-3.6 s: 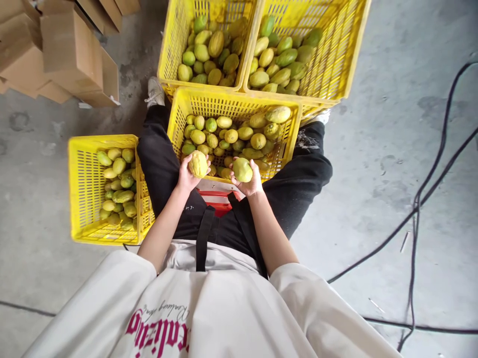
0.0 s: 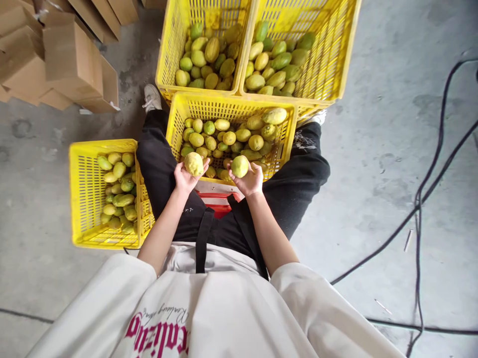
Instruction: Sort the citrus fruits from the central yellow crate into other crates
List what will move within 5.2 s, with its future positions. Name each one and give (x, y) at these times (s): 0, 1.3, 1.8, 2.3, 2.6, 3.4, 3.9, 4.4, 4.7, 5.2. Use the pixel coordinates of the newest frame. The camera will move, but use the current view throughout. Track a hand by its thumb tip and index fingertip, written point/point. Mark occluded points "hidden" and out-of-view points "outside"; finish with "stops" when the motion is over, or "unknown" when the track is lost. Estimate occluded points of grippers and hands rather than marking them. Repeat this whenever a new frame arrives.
left hand: (185, 160)/(194, 151) (187, 156)/(198, 155) (190, 156)/(200, 155) (184, 158)/(196, 153) (188, 157)/(200, 153) (191, 157)/(204, 151) (189, 157)/(204, 151) (193, 158)/(204, 154) (191, 157)/(205, 154) (191, 157)/(200, 157)

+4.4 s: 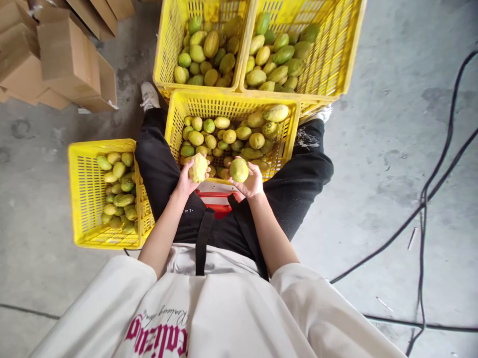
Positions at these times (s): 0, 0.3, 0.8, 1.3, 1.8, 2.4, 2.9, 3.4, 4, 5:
wrinkled yellow citrus fruit: (198, 168) (200, 165) (195, 167) (199, 167) (197, 169) (196, 167) (196, 167) (203, 165) (204, 167) (196, 75)
smooth green citrus fruit: (239, 170) (239, 165) (244, 173) (244, 167) (237, 166) (240, 168) (240, 176) (234, 169) (233, 172) (297, 53)
left hand: (192, 158)/(203, 155) (190, 157)/(204, 154) (190, 157)/(199, 157) (191, 157)/(200, 157) (191, 158)/(200, 160) (190, 156)/(199, 156) (187, 156)/(200, 157) (192, 158)/(205, 156) (194, 159)/(209, 156) (185, 77)/(201, 64)
right hand: (247, 162)/(240, 160) (248, 158)/(240, 158) (248, 164)/(243, 160) (252, 158)/(247, 157) (246, 161)/(240, 158) (247, 160)/(243, 155) (241, 164)/(239, 162) (242, 160)/(236, 161) (239, 164)/(234, 159) (286, 90)/(292, 75)

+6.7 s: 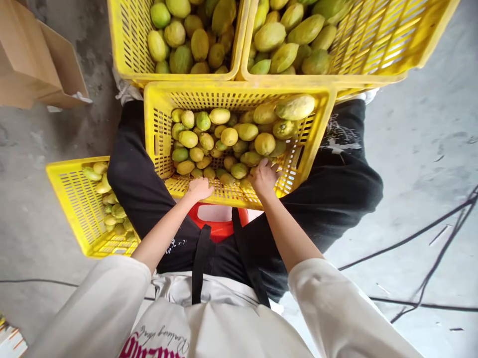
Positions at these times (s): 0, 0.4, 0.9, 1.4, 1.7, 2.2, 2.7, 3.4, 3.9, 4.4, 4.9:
small yellow citrus fruit: hidden hidden (186, 173) (209, 180) (202, 185) (192, 216) (195, 204) (210, 197) (160, 270) (162, 258) (209, 203)
large yellow citrus fruit: hidden (259, 174) (256, 174) (237, 175) (231, 183) (250, 220) (246, 206) (239, 210) (237, 216) (239, 215) (240, 217)
left hand: (212, 186)/(207, 183) (193, 172)/(185, 162) (199, 175)/(186, 162) (212, 178)/(213, 177) (203, 181)/(208, 179) (187, 210)/(194, 209) (185, 202)/(193, 195) (215, 187)/(212, 181) (154, 269)/(161, 236) (150, 258)/(154, 223) (207, 197)/(211, 188)
right hand: (253, 175)/(259, 165) (252, 175)/(258, 164) (250, 175)/(259, 164) (234, 164)/(235, 164) (235, 171)/(225, 175) (258, 214)/(246, 205) (257, 206)/(245, 196) (251, 208)/(242, 196) (248, 212)/(244, 197) (249, 211)/(243, 194) (257, 216)/(240, 199)

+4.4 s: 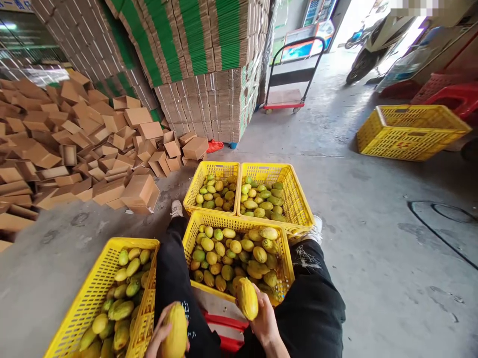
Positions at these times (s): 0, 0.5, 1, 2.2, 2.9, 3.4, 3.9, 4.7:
small yellow citrus fruit: (174, 332) (223, 285) (213, 278) (220, 279) (217, 276) (215, 272) stops
large yellow citrus fruit: (247, 298) (247, 294) (251, 295) (250, 296) (249, 290) (245, 279) (248, 281) (248, 282)
left hand: (173, 310)/(175, 292) (223, 274)/(225, 272) (211, 270)/(216, 266) (213, 270)/(221, 270) (212, 268)/(220, 267) (209, 267)/(217, 263) stops
right hand: (252, 289)/(249, 283) (258, 289)/(247, 281) (257, 289)/(251, 281) (254, 289)/(248, 287) (255, 285)/(249, 282) (254, 275)/(245, 271) (252, 274)/(248, 271) (255, 276)/(248, 270)

